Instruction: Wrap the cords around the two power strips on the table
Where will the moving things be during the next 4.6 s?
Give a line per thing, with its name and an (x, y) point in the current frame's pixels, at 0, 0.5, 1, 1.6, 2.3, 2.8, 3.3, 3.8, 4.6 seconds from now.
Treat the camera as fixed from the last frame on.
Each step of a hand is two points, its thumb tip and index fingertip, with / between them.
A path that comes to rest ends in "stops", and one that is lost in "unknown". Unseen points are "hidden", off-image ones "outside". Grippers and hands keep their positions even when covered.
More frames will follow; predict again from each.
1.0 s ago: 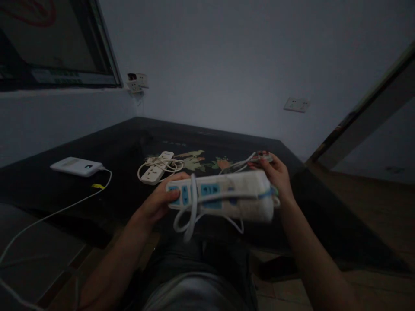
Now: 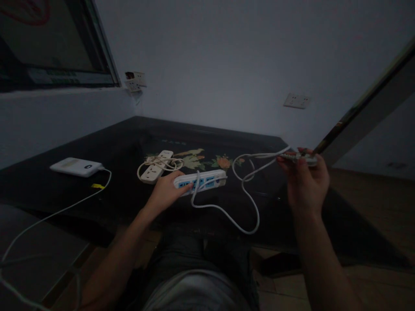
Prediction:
white power strip with blue sockets and cord: (200, 181) (185, 203) (186, 193) (198, 166) (200, 186) (196, 164) (192, 188) (200, 200) (207, 188)
left hand: (192, 183)/(187, 181) (172, 197)/(172, 191) (167, 183)/(170, 179) (186, 168)/(181, 164) (177, 184)/(181, 180) (176, 176)/(183, 173) (172, 196)/(176, 193) (189, 206)/(188, 205) (193, 200)/(193, 196)
right hand: (298, 158)/(305, 153) (265, 162)/(270, 156) (240, 181)/(241, 171) (230, 195)/(230, 190) (267, 172)/(264, 173) (265, 172)/(263, 169) (282, 171)/(281, 165) (294, 165)/(287, 154) (270, 180)/(257, 171)

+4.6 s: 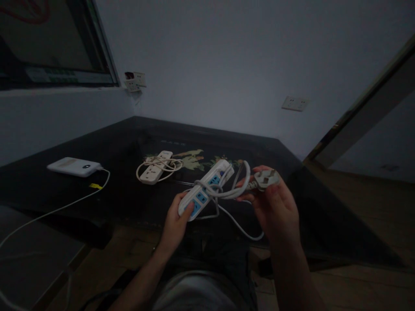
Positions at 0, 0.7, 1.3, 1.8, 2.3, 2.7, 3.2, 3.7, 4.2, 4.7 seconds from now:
white power strip with blue sockets and cord: (207, 188) (191, 180) (189, 205) (213, 206) (216, 211) (215, 195) (197, 163) (197, 160) (210, 169) (206, 165)
left hand: (193, 200)/(192, 196) (177, 192)/(180, 190) (174, 211)/(175, 209) (200, 207)/(200, 204) (204, 212)/(205, 209) (198, 199)/(198, 196) (181, 170)/(184, 169) (183, 170)/(185, 169) (192, 180)/(190, 174) (190, 174)/(189, 170)
right hand: (269, 181)/(257, 172) (273, 224)/(268, 217) (283, 228)/(273, 224) (277, 211)/(270, 209) (274, 198)/(264, 200) (251, 202)/(241, 200) (275, 234)/(266, 222) (281, 237)/(269, 224) (261, 173)/(257, 168) (221, 214)/(213, 200)

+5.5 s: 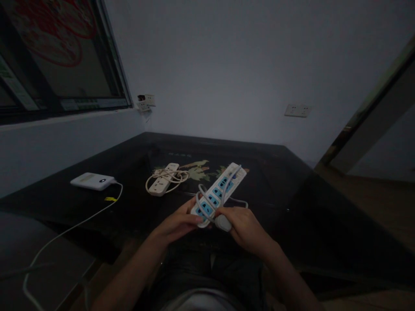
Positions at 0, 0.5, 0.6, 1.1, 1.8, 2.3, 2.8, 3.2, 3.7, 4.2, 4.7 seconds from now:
white power strip with blue sockets and cord: (219, 194) (206, 186) (200, 182) (207, 197) (226, 255) (237, 276) (213, 228) (197, 203) (207, 212) (207, 216) (198, 206)
left hand: (204, 219)/(209, 200) (196, 195)/(199, 201) (189, 192)/(193, 197) (193, 209)/(200, 215) (198, 270)/(200, 241) (205, 280)/(216, 252) (189, 246)/(188, 224) (186, 217)/(192, 215) (195, 222)/(195, 216) (195, 225)/(195, 218) (188, 216)/(191, 217)
right hand: (226, 223)/(213, 214) (234, 224)/(223, 221) (256, 214)/(255, 209) (286, 204)/(288, 201) (244, 204)/(243, 202) (214, 217)/(209, 213) (234, 194)/(235, 188) (256, 182)/(263, 176) (254, 209)/(248, 213) (234, 188)/(229, 179) (245, 180)/(245, 166)

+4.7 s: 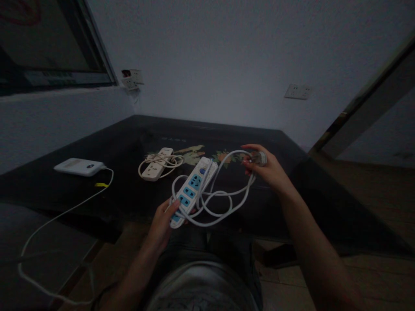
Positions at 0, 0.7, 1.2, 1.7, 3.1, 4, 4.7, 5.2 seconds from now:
white power strip with blue sockets and cord: (193, 189) (201, 196) (210, 211) (205, 192) (201, 186) (211, 190) (206, 193) (203, 187)
left hand: (183, 199)/(186, 200) (190, 205)/(191, 199) (188, 221)/(190, 207) (189, 204)/(191, 199) (193, 197)/(191, 192) (202, 201)/(198, 184) (195, 193)/(193, 189) (192, 192)/(189, 186)
right hand: (242, 163)/(242, 149) (240, 182)/(234, 176) (216, 182)/(218, 178) (218, 183)/(220, 181) (240, 213)/(231, 185) (205, 182)/(194, 173) (200, 175)/(195, 174) (184, 165)/(198, 167)

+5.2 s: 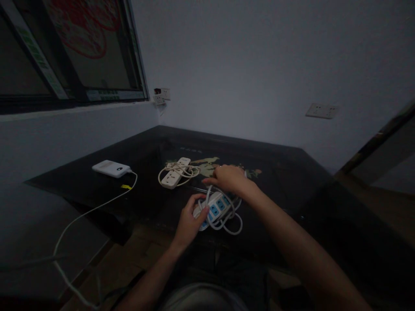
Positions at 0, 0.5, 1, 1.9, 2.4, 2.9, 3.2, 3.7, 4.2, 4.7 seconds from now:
white power strip with blue sockets and cord: (220, 202) (219, 206) (221, 212) (219, 207) (216, 207) (218, 209) (210, 203) (219, 210) (210, 208) (228, 228)
left hand: (209, 206)/(206, 199) (209, 208)/(209, 198) (211, 215)/(215, 207) (201, 210)/(205, 202) (197, 211)/(198, 205) (194, 211)/(198, 207) (189, 208)/(193, 204) (196, 214)/(199, 208) (189, 212)/(194, 205) (207, 227)/(213, 218)
right hand: (204, 178)/(215, 181) (199, 183)/(210, 187) (191, 170)/(194, 166) (249, 192)/(250, 194) (253, 188)/(253, 187) (292, 189)/(277, 187) (273, 182)/(264, 184) (264, 188)/(253, 177) (258, 199)/(262, 204) (238, 187)/(241, 188)

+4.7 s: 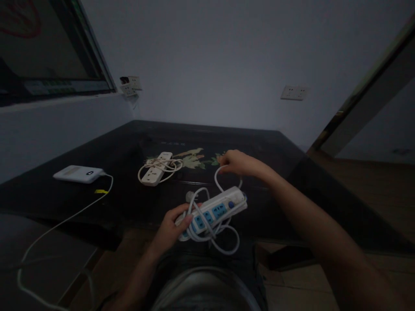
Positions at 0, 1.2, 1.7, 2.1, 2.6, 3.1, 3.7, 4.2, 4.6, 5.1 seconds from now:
white power strip with blue sockets and cord: (213, 213) (195, 190) (197, 188) (193, 174) (190, 172) (188, 173) (183, 173) stops
left hand: (192, 216)/(198, 208) (183, 198)/(178, 194) (179, 193)/(179, 192) (183, 175)/(179, 175) (179, 172)/(177, 169) (181, 173)/(179, 167) unknown
right hand: (219, 174)/(223, 174) (207, 190)/(197, 183) (236, 174)/(236, 163) (205, 186)/(207, 177) (202, 180)/(203, 169) (202, 176)/(200, 164) (204, 167)/(202, 165) (213, 181)/(209, 191) (211, 184)/(206, 193) (211, 186)/(205, 193)

